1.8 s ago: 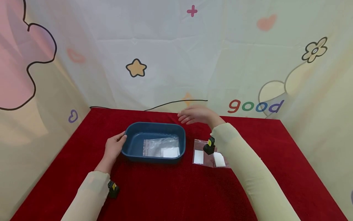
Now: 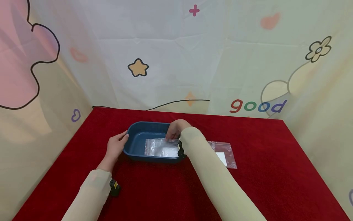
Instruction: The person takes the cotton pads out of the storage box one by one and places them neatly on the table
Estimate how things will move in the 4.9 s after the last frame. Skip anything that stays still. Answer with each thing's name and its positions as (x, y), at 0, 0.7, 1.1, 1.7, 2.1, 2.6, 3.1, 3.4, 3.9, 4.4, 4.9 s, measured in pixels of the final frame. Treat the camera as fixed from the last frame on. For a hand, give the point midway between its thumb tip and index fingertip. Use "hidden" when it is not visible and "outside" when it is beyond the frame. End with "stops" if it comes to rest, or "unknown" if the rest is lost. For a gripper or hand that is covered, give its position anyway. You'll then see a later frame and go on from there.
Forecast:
clear zip bag with white cotton pad: (164, 147) (164, 148) (164, 147) (162, 140) (162, 133) (173, 122) (188, 125) (198, 128) (215, 134) (231, 143) (240, 149)
right hand: (168, 138) (169, 140) (169, 139) (166, 133) (169, 126) (182, 118) (196, 120) (205, 124) (219, 132) (235, 141) (243, 147)

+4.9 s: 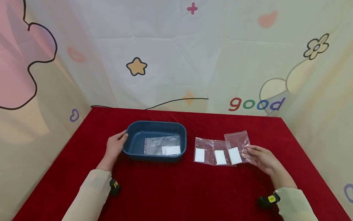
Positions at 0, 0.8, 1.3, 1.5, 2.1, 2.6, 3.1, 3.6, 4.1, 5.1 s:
clear zip bag with white cotton pad: (239, 147) (242, 152) (242, 153) stops
right hand: (242, 145) (245, 149) (245, 151) (247, 151) (249, 153) (250, 154) (250, 154) (255, 143) (246, 129) (206, 114)

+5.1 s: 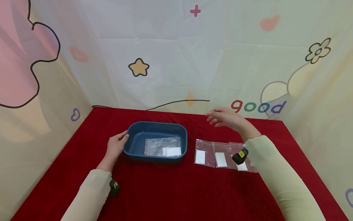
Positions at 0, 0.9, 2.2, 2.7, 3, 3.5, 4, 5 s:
right hand: (207, 115) (175, 121) (165, 131) (166, 132) (166, 133) (169, 138) (170, 138) (169, 133)

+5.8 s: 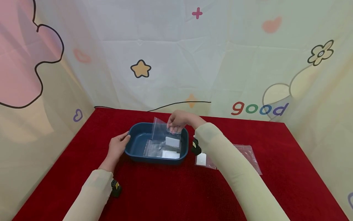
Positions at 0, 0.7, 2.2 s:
clear zip bag with white cotton pad: (167, 133) (176, 127) (225, 138)
right hand: (171, 127) (179, 119) (227, 128)

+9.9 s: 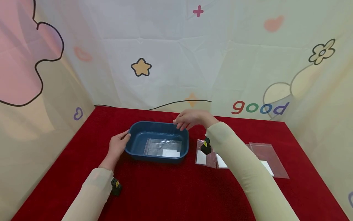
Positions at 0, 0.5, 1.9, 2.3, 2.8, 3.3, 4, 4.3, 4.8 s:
clear zip bag with white cotton pad: (162, 148) (162, 148) (162, 148) (162, 148) (159, 147) (159, 143) (165, 133) (168, 129) (179, 126)
right hand: (177, 123) (168, 125) (169, 137) (169, 140) (168, 138) (165, 133) (163, 122) (169, 119) (182, 115)

